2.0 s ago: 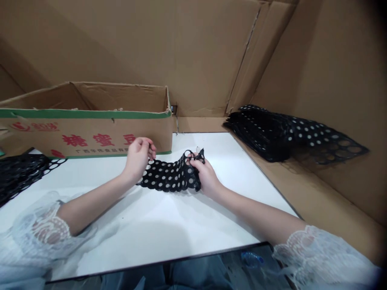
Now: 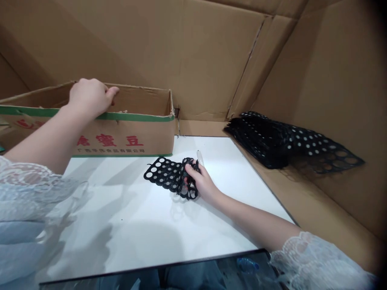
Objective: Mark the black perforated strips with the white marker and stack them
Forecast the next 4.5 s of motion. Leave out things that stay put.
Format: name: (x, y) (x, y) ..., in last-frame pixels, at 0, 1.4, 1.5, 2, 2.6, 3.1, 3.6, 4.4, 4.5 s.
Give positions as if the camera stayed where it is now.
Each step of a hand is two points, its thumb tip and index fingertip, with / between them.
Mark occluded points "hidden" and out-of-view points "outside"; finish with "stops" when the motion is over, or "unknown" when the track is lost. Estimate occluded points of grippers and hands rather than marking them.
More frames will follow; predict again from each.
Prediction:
black perforated strip: (173, 176) (176, 177) (181, 179) (177, 174) (181, 177) (176, 176) (180, 179) (172, 177) (171, 179)
left hand: (121, 89)/(112, 101) (159, 152)/(165, 153) (166, 160)/(171, 161) (185, 179)/(187, 181) (177, 163)/(178, 168) (132, 92)/(134, 99) (121, 96)/(125, 101) (167, 176)/(167, 159) (169, 179)/(169, 163)
right hand: (187, 164)/(187, 170) (190, 165)/(190, 172) (189, 164)/(191, 170) (185, 167)/(189, 171) (187, 163)/(190, 170) (185, 169)/(190, 176) (206, 191)/(197, 188) (173, 163)/(173, 163) (171, 165)/(170, 167)

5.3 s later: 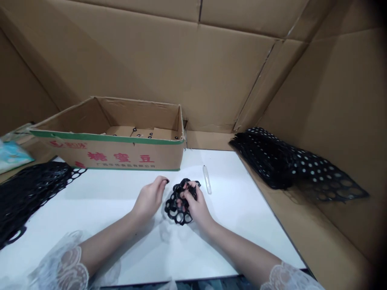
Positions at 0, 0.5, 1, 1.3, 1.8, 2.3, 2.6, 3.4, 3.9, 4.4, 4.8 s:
left hand: (160, 180)/(163, 182) (173, 194)/(176, 196) (171, 192)/(174, 199) (176, 196)/(175, 202) (169, 187)/(170, 193) (167, 186)/(170, 186) (174, 195)/(176, 193) (173, 194)/(177, 193) (169, 188)/(171, 191) (168, 188)/(171, 188) (168, 187)/(171, 187)
right hand: (185, 189)/(186, 190) (176, 194)/(179, 193) (178, 192)/(179, 193) (178, 195)/(177, 191) (177, 193)/(180, 198) (179, 195)/(182, 199) (177, 196)/(179, 203) (175, 200)/(178, 209) (179, 202)/(182, 207) (181, 193)/(179, 199) (178, 195)/(175, 198)

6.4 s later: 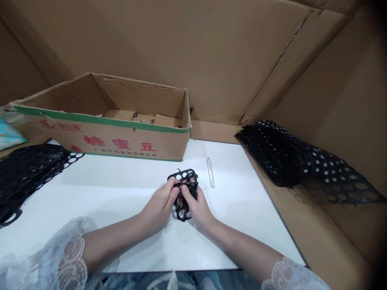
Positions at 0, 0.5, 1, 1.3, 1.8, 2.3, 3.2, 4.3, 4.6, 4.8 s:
black perforated strip: (184, 193) (187, 195) (182, 197) (181, 201) (182, 202) (180, 209) stops
left hand: (179, 189)/(182, 188) (180, 187)/(181, 191) (173, 179)/(177, 177) (175, 183)/(179, 182) (177, 197)/(184, 187) (177, 190)/(183, 192) unknown
right hand: (184, 185)/(180, 185) (187, 184)/(185, 192) (180, 190)/(181, 201) (175, 197)/(175, 203) (179, 196)/(180, 210) (182, 195)/(171, 211) (182, 197)/(179, 206) (180, 201)/(175, 187) (181, 200)/(178, 196) (182, 199)/(183, 197)

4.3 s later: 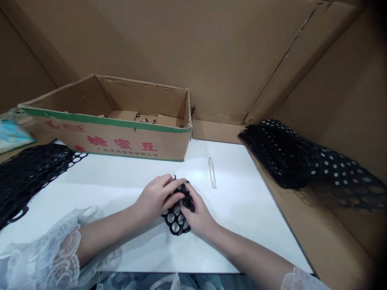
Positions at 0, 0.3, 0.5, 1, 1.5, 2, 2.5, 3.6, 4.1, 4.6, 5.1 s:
black perforated strip: (178, 209) (179, 207) (180, 208) (177, 200) (183, 201) (182, 202) (182, 201) (184, 199) (183, 201) (184, 196) (181, 197)
left hand: (180, 192)/(185, 181) (176, 192)/(185, 186) (176, 190)/(184, 190) (163, 172)/(166, 171) (177, 196)/(180, 199) (178, 190)/(178, 196) (178, 191)/(177, 196) (170, 189)/(175, 188) (175, 199)/(178, 195) (128, 127)/(131, 116) (136, 102)/(130, 108)
right hand: (180, 201)/(176, 187) (181, 200)/(179, 197) (183, 200)/(183, 198) (184, 187)/(187, 187) (184, 192)/(189, 193) (182, 194)/(185, 190) (180, 194)/(185, 191) (181, 190)/(190, 185) (180, 195)/(188, 190) (190, 180)/(189, 180) (188, 181)/(185, 180)

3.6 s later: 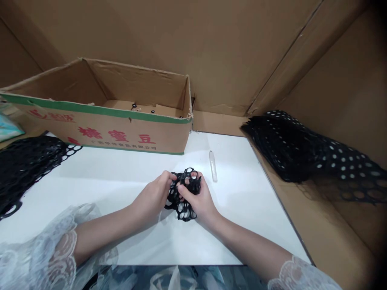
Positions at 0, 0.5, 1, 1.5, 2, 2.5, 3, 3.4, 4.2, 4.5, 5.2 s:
left hand: (170, 183)/(175, 182) (175, 193)/(178, 189) (122, 117)/(124, 104) (131, 90)/(125, 96) (181, 173)/(174, 158) (178, 186)/(184, 183) (173, 186)/(183, 179) (177, 181)/(184, 179) (172, 167)/(174, 172) (169, 160)/(169, 169) (177, 181)/(176, 183)
right hand: (181, 185)/(190, 180) (181, 189)/(188, 184) (191, 174)/(189, 174) (188, 176)/(185, 174) (184, 181)/(183, 177) (182, 184)/(181, 184) (183, 184)/(184, 183) (185, 180)/(186, 185) (184, 183)/(182, 186) (190, 174)/(189, 180) (182, 184)/(185, 184)

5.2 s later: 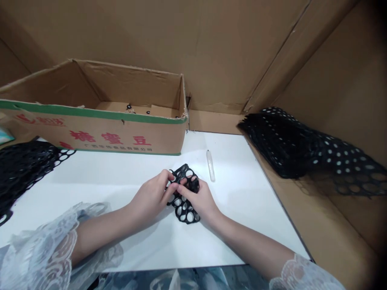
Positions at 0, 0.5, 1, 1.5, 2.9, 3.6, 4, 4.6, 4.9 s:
black perforated strip: (184, 193) (183, 192) (187, 194) (187, 192) (183, 189) (181, 191) (181, 184) (176, 186) (174, 189)
left hand: (174, 183)/(173, 184) (162, 167)/(164, 174) (175, 190)/(175, 192) (174, 187)/(174, 191) (112, 67)/(111, 74) (179, 183)/(179, 165) (172, 180)/(175, 168) (173, 181)/(179, 175) (170, 178)/(177, 174)
right hand: (179, 185)/(182, 184) (181, 182)/(184, 183) (186, 179)/(189, 181) (180, 186)/(184, 182) (184, 181)/(182, 182) (182, 181)/(180, 175) (184, 180)/(189, 163) (176, 188)/(183, 183) (174, 189)/(181, 190)

